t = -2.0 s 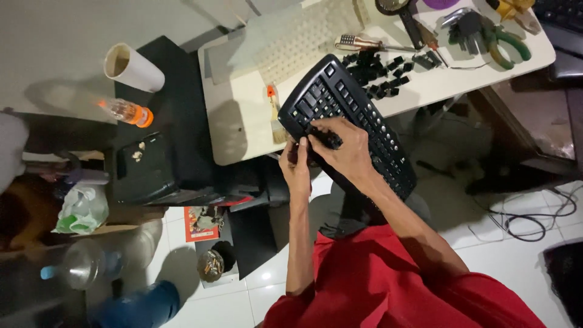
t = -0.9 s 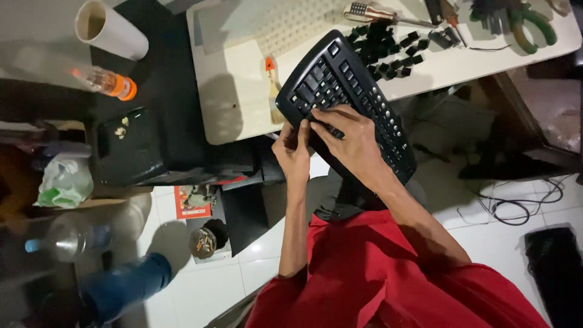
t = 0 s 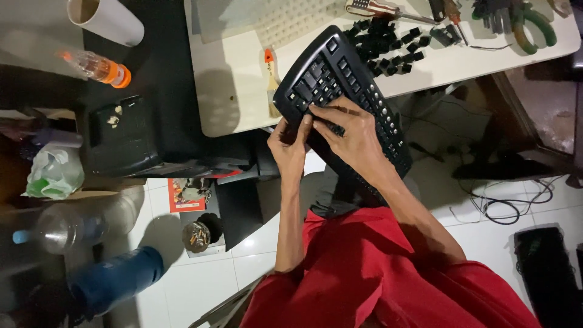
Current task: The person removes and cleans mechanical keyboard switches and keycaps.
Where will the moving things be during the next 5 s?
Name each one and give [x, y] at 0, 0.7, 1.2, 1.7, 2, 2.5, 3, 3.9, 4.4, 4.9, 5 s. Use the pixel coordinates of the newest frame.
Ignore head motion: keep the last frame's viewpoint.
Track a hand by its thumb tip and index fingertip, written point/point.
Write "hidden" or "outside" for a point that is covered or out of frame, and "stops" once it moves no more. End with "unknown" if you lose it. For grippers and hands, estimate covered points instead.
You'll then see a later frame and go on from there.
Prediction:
black keyboard with rounded corners: [344, 108] [344, 108] [345, 109] [346, 110] [346, 111] [345, 111] [350, 116] [355, 120] [365, 126] stops
small black keycap: [311, 113] [313, 114] [311, 113] [313, 115] [313, 116] [311, 116] [315, 118] [313, 115] [325, 118] stops
right hand: [313, 123]/[310, 109] [316, 118]/[315, 112] [312, 120]/[315, 109] [316, 122]/[314, 114] [314, 125]/[313, 113] [313, 123]/[313, 114] [309, 123]/[320, 113] [321, 123]/[319, 111] [327, 127]/[331, 113] [327, 125]/[329, 118] [325, 125]/[328, 118]

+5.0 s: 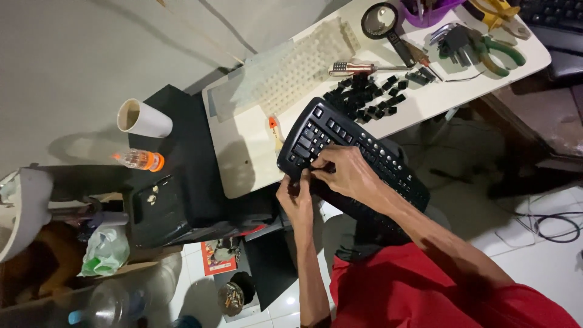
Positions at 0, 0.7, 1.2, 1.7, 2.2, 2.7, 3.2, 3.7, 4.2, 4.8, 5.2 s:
black keyboard with rounded corners: [353, 167] [348, 160] [348, 153] [343, 153] [342, 154] [339, 154] [346, 160] [348, 161] [344, 163] stops
small black keycap: [312, 168] [308, 162] [323, 154] [323, 153] [331, 136] [352, 131] [351, 137] [354, 138] [353, 140] [349, 139] [335, 140]
left hand: [301, 173]/[305, 168] [308, 171]/[310, 167] [329, 167]/[325, 158] [327, 165]/[323, 159] [311, 162]/[308, 156] [298, 145]/[297, 138] [310, 149]/[309, 142] [315, 151]/[315, 144] stops
right hand: [315, 173]/[316, 167] [313, 171]/[308, 157] [330, 158]/[326, 152] [325, 160]/[327, 150] [328, 144]/[327, 128] [361, 134]/[351, 118] [358, 140]/[348, 122] [362, 139]/[351, 126] [362, 142]/[352, 127] [356, 143]/[350, 126] [338, 145]/[335, 131]

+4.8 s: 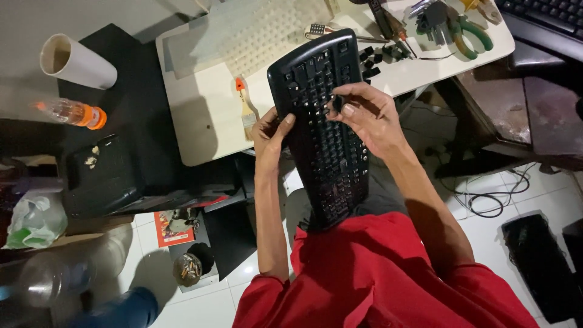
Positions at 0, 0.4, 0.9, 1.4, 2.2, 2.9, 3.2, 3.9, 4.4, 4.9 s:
black keyboard with rounded corners: [323, 128] [324, 126] [311, 127] [312, 127] [337, 126] [328, 124] [361, 131] [413, 115] [402, 115] [390, 112]
small black keycap: [336, 103] [323, 102] [323, 120] [309, 112] [335, 115] [318, 116] [365, 120] [427, 107] [421, 87] [413, 72]
left hand: [293, 115]/[294, 107] [294, 117]/[295, 110] [264, 116]/[263, 109] [283, 125]/[279, 117] [323, 130]/[319, 120] [312, 127]/[309, 122] [355, 122]/[351, 112] [425, 130]/[413, 101] [410, 107]/[403, 85] [398, 92]/[396, 72]
right hand: [344, 108]/[338, 90] [326, 109]/[324, 92] [324, 130]/[324, 113] [312, 117]/[311, 101] [334, 121]/[342, 102] [321, 118]/[319, 106] [360, 126]/[367, 113] [427, 111]/[433, 94] [423, 92]/[427, 76] [412, 79]/[415, 61]

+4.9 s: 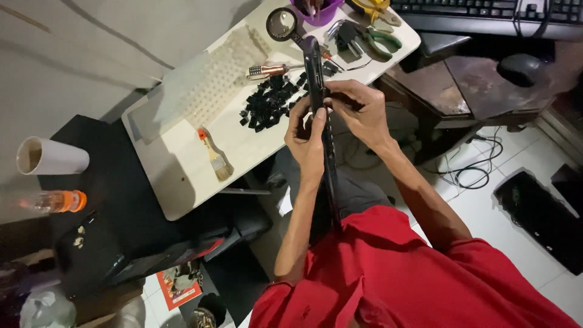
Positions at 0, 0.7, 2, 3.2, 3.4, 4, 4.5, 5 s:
black keyboard with rounded corners: [322, 130] [322, 127] [306, 131] [305, 133] [309, 132] stops
small black keycap: [327, 93] [321, 100] [299, 111] [301, 111] [306, 107] [320, 102] stops
left hand: [321, 112]/[314, 97] [315, 120]/[307, 104] [292, 130]/[286, 114] [293, 132]/[288, 115] [302, 126]/[295, 111] [314, 119]/[302, 102] stops
right hand: [330, 98]/[324, 85] [324, 106]/[323, 91] [303, 118]/[301, 103] [304, 116]/[302, 103] [309, 112]/[308, 100] [323, 107]/[322, 99] stops

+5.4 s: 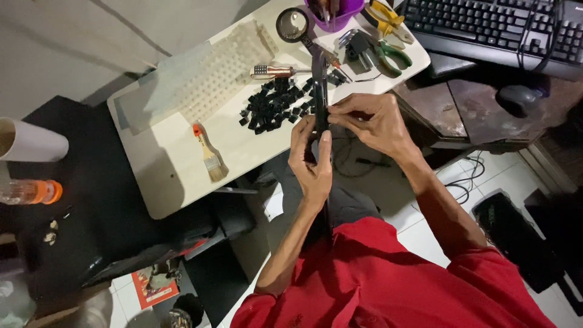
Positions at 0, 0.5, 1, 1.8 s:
black keyboard with rounded corners: [323, 141] [320, 141] [316, 143] [301, 160]
left hand: [324, 131]/[315, 113] [320, 133]/[313, 116] [316, 134]/[311, 119] [257, 155]/[263, 140]
right hand: [335, 119]/[333, 113] [332, 122]/[332, 116] [325, 120]/[327, 116] [327, 129]/[323, 129]

